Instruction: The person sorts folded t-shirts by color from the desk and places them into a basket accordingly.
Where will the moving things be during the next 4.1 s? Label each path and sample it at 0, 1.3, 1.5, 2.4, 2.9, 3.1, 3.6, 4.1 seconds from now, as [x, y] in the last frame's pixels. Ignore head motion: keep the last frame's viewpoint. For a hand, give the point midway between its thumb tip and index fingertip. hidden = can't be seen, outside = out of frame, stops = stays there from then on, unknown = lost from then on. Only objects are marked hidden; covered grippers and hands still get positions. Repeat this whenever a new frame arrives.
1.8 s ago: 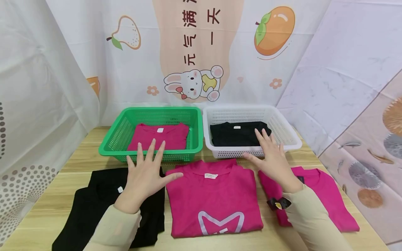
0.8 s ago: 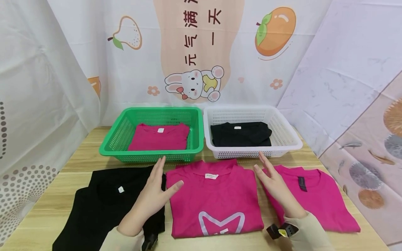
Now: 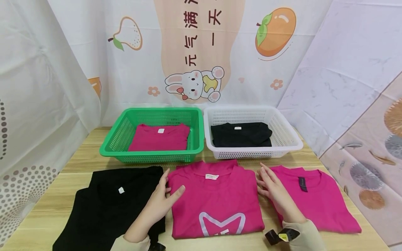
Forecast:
pink t-shirt with star print: [215, 200] [216, 200] [216, 201] [216, 200] [214, 200] [212, 200] [206, 190] [194, 167]
left hand: [173, 179] [186, 200] [188, 204] [185, 196] [180, 194] [177, 194] [169, 183] [157, 158]
right hand: [261, 168] [245, 187] [241, 192] [242, 188] [243, 188] [243, 188] [238, 178] [224, 155]

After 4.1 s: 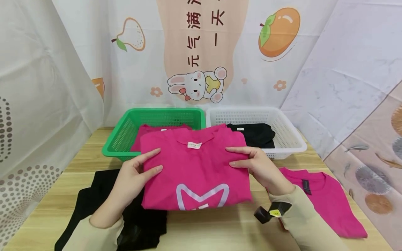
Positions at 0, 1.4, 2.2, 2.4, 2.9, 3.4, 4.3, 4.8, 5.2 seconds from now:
pink t-shirt with star print: [196, 168] [172, 127] [167, 129] [166, 129] [164, 131] [165, 139] stops
left hand: [159, 158] [139, 116] [137, 115] [137, 116] [135, 119] [131, 125] [142, 124] [155, 132] [164, 142]
right hand: [227, 156] [199, 116] [191, 117] [190, 119] [189, 122] [196, 124] [206, 124] [216, 132] [227, 139]

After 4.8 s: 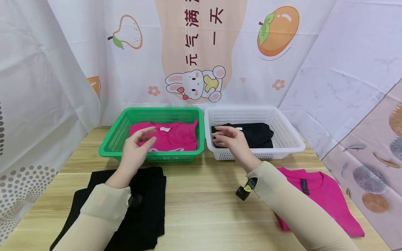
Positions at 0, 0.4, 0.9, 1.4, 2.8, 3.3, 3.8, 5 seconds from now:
pink t-shirt with black label: [315, 201] [315, 201] [315, 201] [315, 201] [315, 201] [315, 201] [307, 199] [270, 197]
left hand: [153, 132] [162, 143] [180, 154] [201, 166] [240, 180] [243, 183] [242, 186] [234, 184]
right hand: [215, 132] [225, 139] [238, 148] [256, 156] [329, 170] unknown

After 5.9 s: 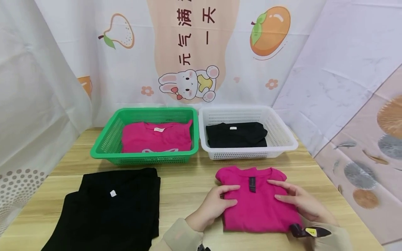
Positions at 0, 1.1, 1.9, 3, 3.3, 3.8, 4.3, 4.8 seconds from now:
pink t-shirt with black label: [256, 199] [235, 182] [203, 153] [173, 127] [168, 124] [162, 124] [159, 127] [158, 137]
left hand: [239, 196] [208, 181] [175, 157] [146, 129] [143, 126] [137, 125] [134, 128] [128, 130]
right hand: [270, 190] [257, 176] [226, 144] [195, 119] [190, 118] [182, 119] [179, 121] [184, 124]

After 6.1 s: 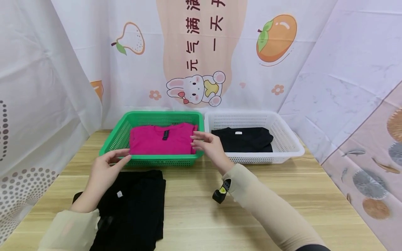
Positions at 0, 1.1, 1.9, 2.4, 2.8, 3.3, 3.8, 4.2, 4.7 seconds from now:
black t-shirt with white tag: [116, 213] [116, 213] [116, 213] [113, 212] [115, 212] [125, 212] [138, 210] [145, 208] [156, 203]
left hand: [126, 153] [109, 183] [100, 193] [86, 197] [82, 201] [101, 203] [119, 208] [125, 203] [131, 197]
right hand: [191, 137] [181, 174] [173, 193] [171, 195] [168, 200] [166, 204] [166, 204] [171, 204] [183, 199]

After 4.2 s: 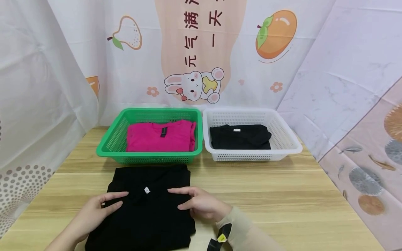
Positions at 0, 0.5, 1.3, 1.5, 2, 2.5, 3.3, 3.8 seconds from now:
black t-shirt with white tag: [144, 208] [154, 204] [169, 196] [175, 190] [187, 177] [202, 163] [230, 143] [240, 129]
left hand: [123, 201] [129, 195] [140, 186] [146, 180] [153, 174] [167, 158] [195, 138] [205, 120]
right hand: [169, 202] [182, 197] [201, 190] [207, 184] [217, 169] [234, 153] [262, 130] [270, 116]

